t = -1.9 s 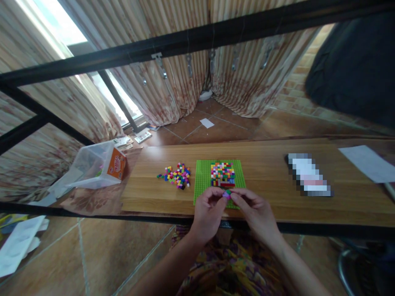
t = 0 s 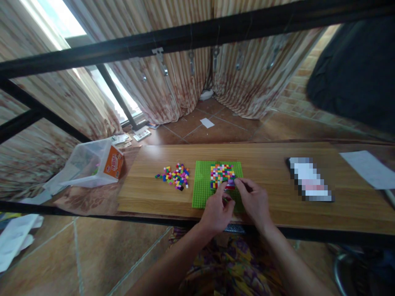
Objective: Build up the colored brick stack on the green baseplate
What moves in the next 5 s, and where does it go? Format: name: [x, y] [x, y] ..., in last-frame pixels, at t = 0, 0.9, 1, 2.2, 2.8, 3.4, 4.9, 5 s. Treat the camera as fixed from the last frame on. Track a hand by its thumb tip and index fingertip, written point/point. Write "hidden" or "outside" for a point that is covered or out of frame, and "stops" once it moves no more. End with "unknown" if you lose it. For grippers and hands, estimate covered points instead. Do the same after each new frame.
left hand: [233, 202]/[229, 183] [232, 203]/[230, 183] [231, 203]/[230, 184] [195, 204]/[200, 201] [194, 202]/[198, 199] [194, 206]/[198, 199] [192, 204]/[199, 201] [191, 195]/[198, 194]
right hand: [235, 180]/[233, 182] [231, 176]/[230, 179] [234, 177]/[232, 179] [258, 202]/[256, 199] [255, 208]/[249, 202] [257, 207]/[249, 200] [244, 194]/[240, 196] [246, 186]/[241, 186]

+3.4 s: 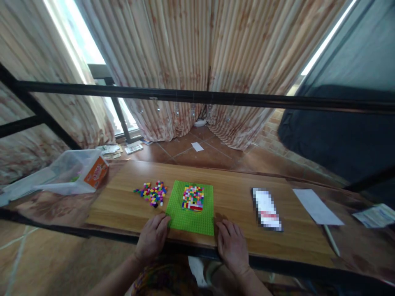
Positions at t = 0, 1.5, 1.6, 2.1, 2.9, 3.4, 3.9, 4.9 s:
left hand: [165, 224]/[170, 218] [163, 223]/[171, 220] [164, 213]/[171, 213] [190, 187]/[193, 184] [190, 188]/[193, 186] [195, 196]/[193, 184] [194, 187]/[193, 179] [154, 176]/[154, 176]
right hand: [222, 232]/[216, 224] [213, 217]/[210, 219] [215, 210]/[212, 209] [202, 189]/[201, 185] [204, 190]/[201, 187] [204, 191]/[202, 188] unknown

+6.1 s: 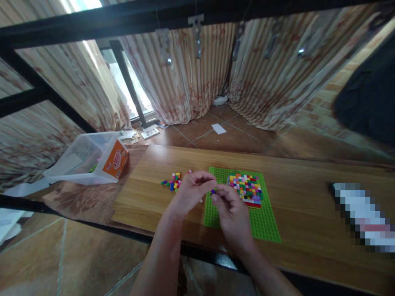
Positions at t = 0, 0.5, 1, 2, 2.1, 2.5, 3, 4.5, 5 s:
small dark blue brick: [213, 192] [225, 194] [234, 196] [244, 197] [245, 196] [247, 195] [250, 195] hidden hidden
left hand: [220, 183]/[218, 183] [230, 193]/[226, 192] [232, 187]/[230, 186] [217, 191]/[223, 192] [232, 203]/[237, 203] [246, 217]/[251, 203] [248, 219]/[253, 204] [246, 221]/[249, 202] [247, 221]/[250, 211]
right hand: [213, 195]/[211, 189] [223, 197]/[224, 193] [238, 198]/[234, 189] [250, 198]/[244, 197] [250, 197]/[246, 197] [252, 196]/[248, 196] [256, 195]/[256, 185] [252, 196]/[251, 183] [252, 196]/[250, 184]

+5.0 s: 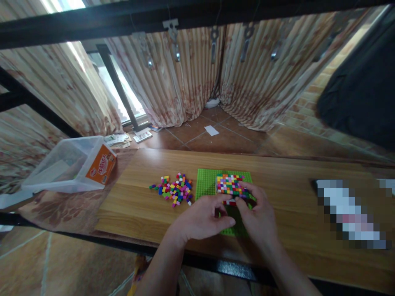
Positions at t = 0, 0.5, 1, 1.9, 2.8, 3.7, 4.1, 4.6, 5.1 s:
small white brick: [189, 203] [189, 203] [189, 203] hidden [189, 203] [215, 191] [226, 192] [235, 194] [238, 198]
left hand: [233, 223]/[237, 212] [233, 220]/[238, 209] [234, 219]/[236, 201] [201, 191]/[206, 193] [186, 205]/[195, 207] [215, 193]/[218, 193] [228, 195]/[230, 193] [235, 199]/[236, 195] [240, 202]/[238, 201]
right hand: [239, 197]/[238, 185] [239, 197]/[237, 184] [244, 202]/[243, 181] [244, 200]/[246, 183] [243, 197]/[246, 183] [245, 194]/[247, 182] [250, 193]/[251, 181] [240, 199]/[235, 194] [242, 198]/[236, 197]

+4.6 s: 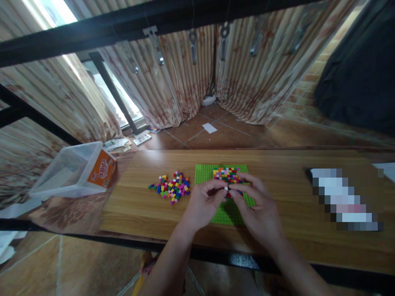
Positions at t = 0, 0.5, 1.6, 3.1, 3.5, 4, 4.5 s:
left hand: [229, 193]/[230, 189] [233, 195]/[231, 194] [231, 203]/[240, 191] [231, 205]/[237, 188] [229, 201]/[237, 192] [225, 193]/[229, 188] [225, 194]/[227, 175]
right hand: [233, 192]/[228, 188] [235, 191]/[230, 191] [236, 188]/[234, 187] [235, 184]/[239, 179] [236, 185]/[238, 180] [243, 186]/[240, 180] [231, 194]/[226, 189]

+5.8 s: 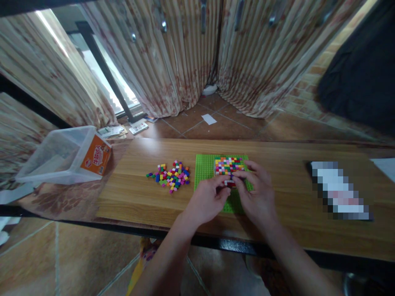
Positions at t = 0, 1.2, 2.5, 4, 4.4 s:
small blue brick: hidden hidden hidden [187, 170] [206, 172]
left hand: [229, 191]/[237, 182] [232, 194]/[237, 187] [232, 196]/[236, 188] [188, 173]/[189, 169] [205, 177]/[207, 168]

